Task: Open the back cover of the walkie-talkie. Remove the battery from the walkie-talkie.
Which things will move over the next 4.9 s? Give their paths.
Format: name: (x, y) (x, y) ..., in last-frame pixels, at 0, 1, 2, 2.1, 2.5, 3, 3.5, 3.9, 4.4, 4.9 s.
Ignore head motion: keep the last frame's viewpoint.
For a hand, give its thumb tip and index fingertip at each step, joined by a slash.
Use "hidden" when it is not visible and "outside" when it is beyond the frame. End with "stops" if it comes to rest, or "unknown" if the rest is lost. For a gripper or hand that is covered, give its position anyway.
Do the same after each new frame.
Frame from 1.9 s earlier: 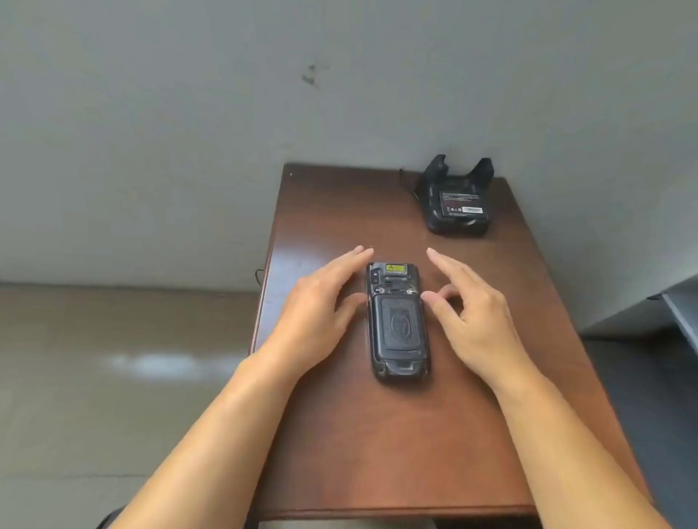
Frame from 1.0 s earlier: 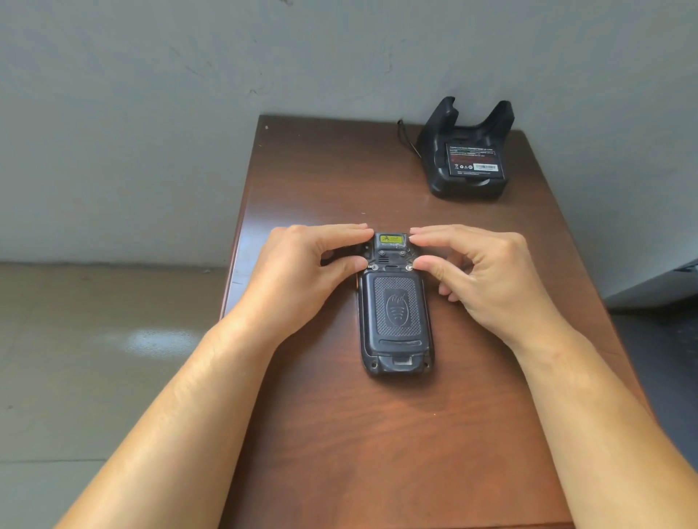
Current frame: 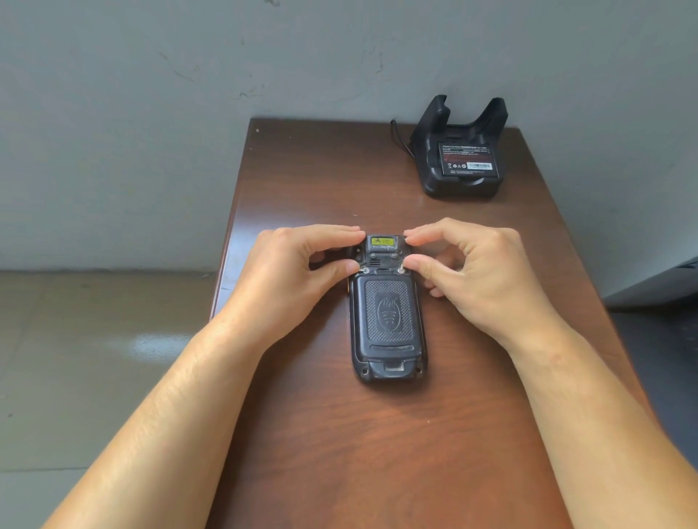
black textured back cover: (388, 313) (386, 318) (389, 311) (389, 310) (463, 285) (502, 327) (501, 329) (502, 334) (494, 349) (494, 349)
right hand: (408, 259)/(409, 240) (362, 253)/(361, 230) (396, 265)/(398, 261) (396, 264)/(398, 261) (475, 237)/(462, 234) (505, 281)/(493, 285) (498, 289)/(493, 288) (495, 294)/(491, 284) (465, 278)/(462, 231) (400, 360)/(376, 292)

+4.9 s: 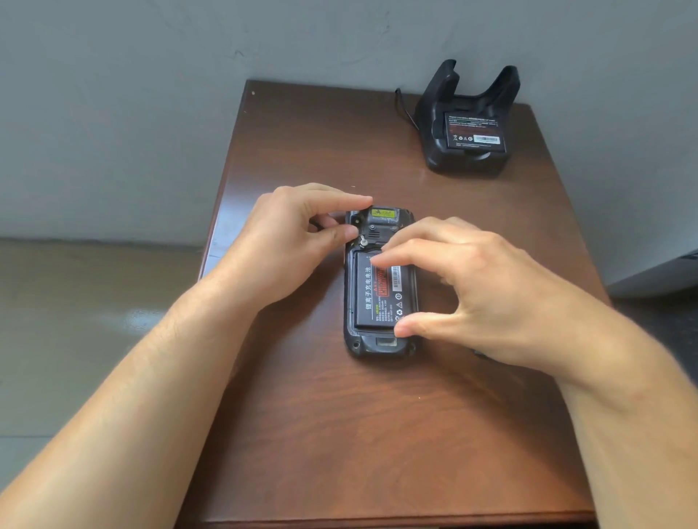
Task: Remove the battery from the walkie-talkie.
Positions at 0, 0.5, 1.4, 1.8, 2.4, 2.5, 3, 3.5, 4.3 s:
black battery with bright red print and white heading: (382, 290) (383, 290) (384, 289) (383, 291) (387, 286) (386, 285) (391, 279) (412, 237) (472, 260)
left hand: (353, 230)/(371, 201) (380, 339)/(377, 203) (370, 335)/(382, 225) (367, 331)/(376, 226) (368, 326)/(374, 237) (371, 338)/(382, 239) (374, 305)/(384, 282) (378, 242)/(394, 221) (414, 249)/(442, 204)
right hand: (392, 334)/(371, 263) (405, 327)/(385, 263) (411, 318)/(394, 251) (410, 332)/(389, 268) (419, 316)/(398, 261) (418, 315)/(400, 259) (426, 299)/(408, 265) (447, 254)/(426, 210) (479, 295)/(457, 211)

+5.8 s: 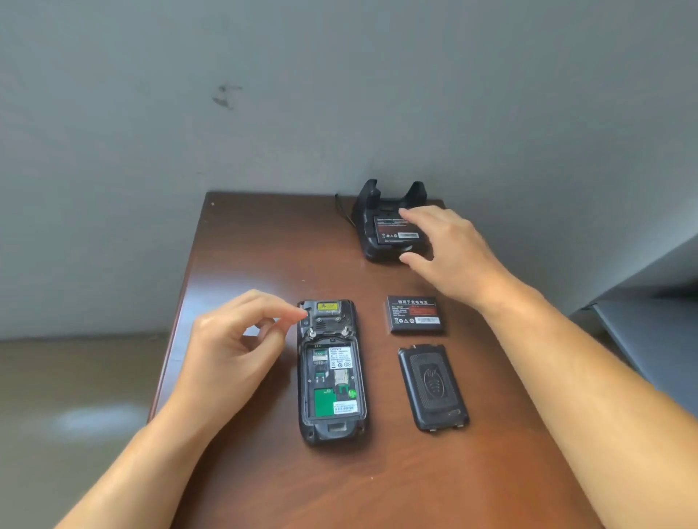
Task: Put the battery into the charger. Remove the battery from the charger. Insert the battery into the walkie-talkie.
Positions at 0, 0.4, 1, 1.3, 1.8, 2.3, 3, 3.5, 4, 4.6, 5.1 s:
black battery with dark red label: (397, 230) (398, 230) (397, 229) (395, 227) (382, 242) (323, 361) (308, 334) (331, 370) (333, 397) (331, 383) (331, 374)
left hand: (282, 323)/(302, 324) (274, 314)/(293, 312) (254, 310)/(274, 308) (255, 311)/(275, 308) (270, 314)/(287, 307) (296, 353)/(301, 348) (300, 344)/(291, 337) (324, 389)/(306, 338) (340, 423)/(339, 405) (333, 412)/(307, 382) (331, 407)/(303, 381)
right hand: (403, 255)/(403, 209) (401, 246)/(390, 217) (404, 247)/(385, 218) (401, 247)/(387, 221) (390, 259)/(364, 226) (352, 340)/(289, 337) (350, 362)/(343, 274) (336, 409)/(352, 341) (348, 426)/(351, 370) (345, 422)/(352, 365) (341, 407)/(352, 358)

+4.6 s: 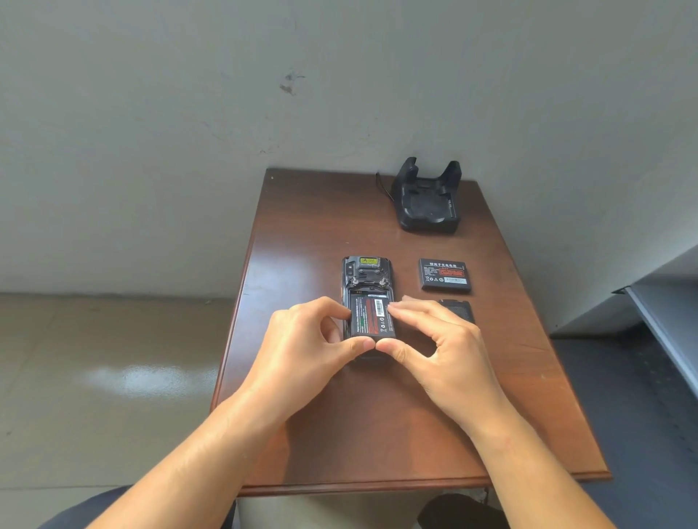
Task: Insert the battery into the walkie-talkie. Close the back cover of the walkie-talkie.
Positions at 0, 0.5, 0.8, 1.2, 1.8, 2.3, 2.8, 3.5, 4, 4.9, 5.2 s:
black textured back cover: (460, 323) (460, 323) (460, 323) (460, 323) (457, 327) (454, 331) (438, 287) (373, 305) (375, 309) (370, 313) (369, 316)
left hand: (372, 336)/(351, 315) (370, 334)/(348, 314) (364, 333)/(361, 298) (357, 335)/(360, 300) (350, 333)/(363, 303) (349, 332)/(362, 303) (350, 333)/(363, 302) (372, 358)/(352, 257) (372, 359)/(358, 264) (375, 353)/(358, 272) (375, 352)/(356, 275)
right hand: (381, 344)/(388, 305) (378, 337)/(388, 301) (383, 337)/(388, 301) (387, 335)/(385, 304) (411, 312)/(404, 296) (451, 336)/(451, 295) (449, 268)/(456, 249) (380, 281)/(384, 265) (379, 287)/(385, 272) (373, 293)/(375, 275) (371, 297)/(369, 279)

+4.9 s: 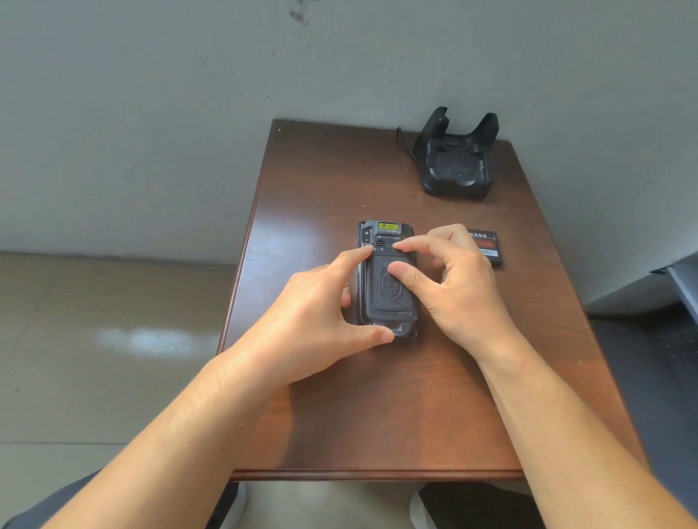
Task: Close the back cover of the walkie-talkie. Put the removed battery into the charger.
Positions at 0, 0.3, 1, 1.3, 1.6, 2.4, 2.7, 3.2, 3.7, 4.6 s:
black battery with bright red print and white heading: (479, 247) (479, 247) (479, 247) (479, 247) (479, 247) (479, 247) (479, 247) (474, 222) (476, 156) (475, 141)
left hand: (395, 330)/(378, 238) (396, 330)/(374, 241) (372, 273)/(375, 251) (380, 265)/(382, 241) (375, 260)/(377, 247) (379, 258)/(369, 252) (358, 236)/(360, 226) (412, 170)/(413, 138) (439, 183)/(436, 93) (446, 191)/(441, 104)
right hand: (394, 262)/(396, 242) (390, 267)/(390, 247) (391, 269)/(403, 248) (392, 267)/(409, 253) (391, 267)/(411, 252) (396, 268)/(412, 255) (447, 245)/(453, 213) (464, 236)/(460, 200) (468, 169)/(464, 133) (470, 161)/(465, 132)

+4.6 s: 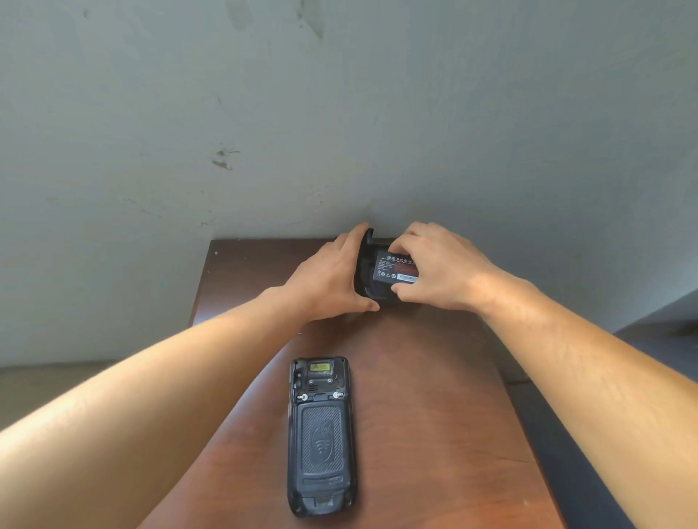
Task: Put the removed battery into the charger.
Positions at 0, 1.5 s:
right hand: (396, 286)/(391, 252) (393, 290)/(391, 269)

